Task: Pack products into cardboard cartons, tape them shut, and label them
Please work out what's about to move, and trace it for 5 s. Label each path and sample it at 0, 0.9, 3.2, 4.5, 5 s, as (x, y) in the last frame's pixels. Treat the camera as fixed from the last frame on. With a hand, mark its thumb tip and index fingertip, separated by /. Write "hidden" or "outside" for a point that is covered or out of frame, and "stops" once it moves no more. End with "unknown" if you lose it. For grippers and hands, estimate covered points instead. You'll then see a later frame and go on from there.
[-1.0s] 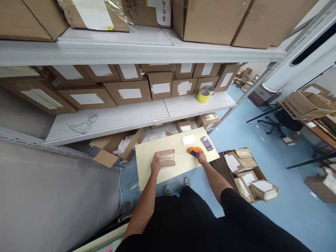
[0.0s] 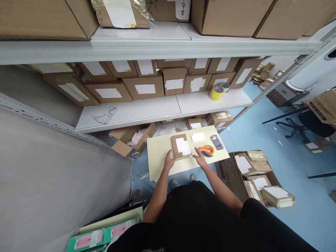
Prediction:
white shipping label: (198, 137) hidden (209, 133) (195, 128) (198, 131)
left hand: (176, 156)/(173, 149) (184, 153)/(182, 146) (204, 129)/(201, 129) (202, 132)/(197, 131) (201, 133)/(193, 129)

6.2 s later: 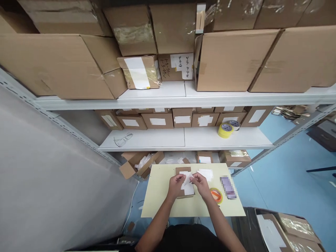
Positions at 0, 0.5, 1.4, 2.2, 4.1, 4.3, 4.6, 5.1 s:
small taped cardboard carton: (185, 183) (185, 183) (185, 183) (185, 180) (174, 181) (173, 181) (186, 176) (240, 214)
white shipping label: (186, 178) (138, 177) (156, 176) (184, 184) hidden hidden hidden hidden
left hand: (186, 175)/(186, 178) (134, 177)/(137, 177) (157, 188)/(159, 188) (177, 190)/(174, 192) (167, 184)/(168, 180) (168, 186)/(167, 179) (180, 183)/(180, 174) (246, 222)/(246, 207)
right hand: (190, 178)/(192, 180) (167, 170)/(170, 169) (158, 183)/(160, 188) (185, 191)/(186, 186) (179, 188)/(181, 186) (171, 188)/(172, 185) (186, 189)/(188, 183) (255, 241)/(252, 231)

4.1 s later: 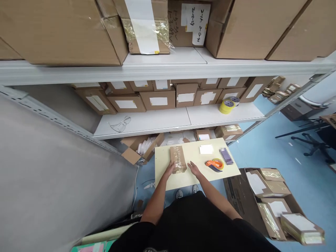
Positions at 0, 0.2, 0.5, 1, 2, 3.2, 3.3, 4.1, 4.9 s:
small taped cardboard carton: (178, 159) (177, 159) (191, 152) (242, 175) (286, 186) (291, 202) stops
orange and blue tape dispenser: (215, 165) (215, 165) (215, 165) (215, 165) (215, 165) (215, 165) (215, 165) hidden (221, 155)
left hand: (176, 162)/(175, 158) (178, 163)/(174, 158) (190, 158)/(187, 151) (250, 176)/(247, 167) (314, 192)/(312, 185) (198, 154)/(193, 148) (201, 158)/(198, 153) (210, 168)/(205, 166) (215, 153)/(214, 151)
right hand: (187, 163)/(188, 161) (181, 164)/(180, 162) (196, 162)/(196, 157) (256, 187)/(252, 181) (324, 204)/(324, 199) (216, 158)/(215, 152) (218, 160)/(217, 154) unknown

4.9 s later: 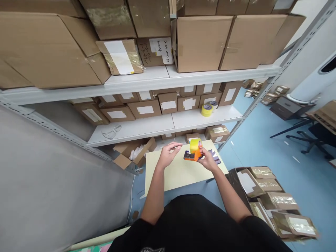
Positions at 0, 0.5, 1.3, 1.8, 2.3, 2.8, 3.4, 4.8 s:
orange and blue tape dispenser: (193, 150) (185, 151) (179, 150) (177, 154) (192, 145) (200, 126) (192, 119) hidden
left hand: (181, 147)/(183, 146) (176, 157)/(180, 158) (171, 159)/(174, 158) (167, 153)/(170, 156) (181, 138)/(182, 133) (189, 132)/(184, 123) (175, 147)/(171, 140) outside
right hand: (194, 159)/(198, 155) (186, 157)/(189, 155) (179, 156)/(182, 154) (178, 162)/(181, 156) (193, 152)/(193, 146) (201, 131)/(202, 126) (192, 122)/(192, 116) outside

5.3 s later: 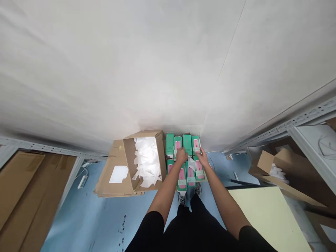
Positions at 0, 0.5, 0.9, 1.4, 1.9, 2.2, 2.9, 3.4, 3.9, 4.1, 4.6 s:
green product box: (187, 143) (188, 143) (192, 144) (216, 165) (294, 239) outside (279, 234) (284, 242) (282, 238) (283, 243) (285, 243)
left hand: (186, 153)/(185, 148) (186, 150)/(186, 147) (189, 153)/(190, 147) (213, 172)/(213, 163) (292, 249)/(294, 233) outside (280, 239)/(291, 238) (287, 251)/outside outside/(313, 244) (306, 250)/(312, 249) (284, 244)/(306, 251)
right hand: (196, 152)/(197, 146) (189, 148)/(189, 143) (193, 154)/(194, 146) (219, 176)/(221, 166) outside outside (282, 247)/(286, 241) (281, 248)/(293, 250) (283, 251)/outside outside (290, 248)/(294, 251)

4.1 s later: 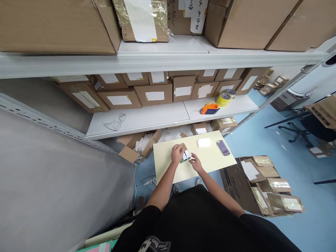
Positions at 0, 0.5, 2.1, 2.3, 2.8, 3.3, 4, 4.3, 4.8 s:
pale blue tumbler: hidden hidden (193, 144) (195, 143) (200, 148) (216, 148) (220, 146) (217, 147) (217, 149)
left hand: (183, 151)/(183, 147) (184, 161)/(185, 149) unknown
right hand: (189, 161)/(190, 154) (186, 156)/(187, 153) (193, 146)/(197, 138) (196, 141)/(200, 135) (203, 141)/(202, 135) (219, 160)/(215, 137) (224, 159)/(222, 136) stops

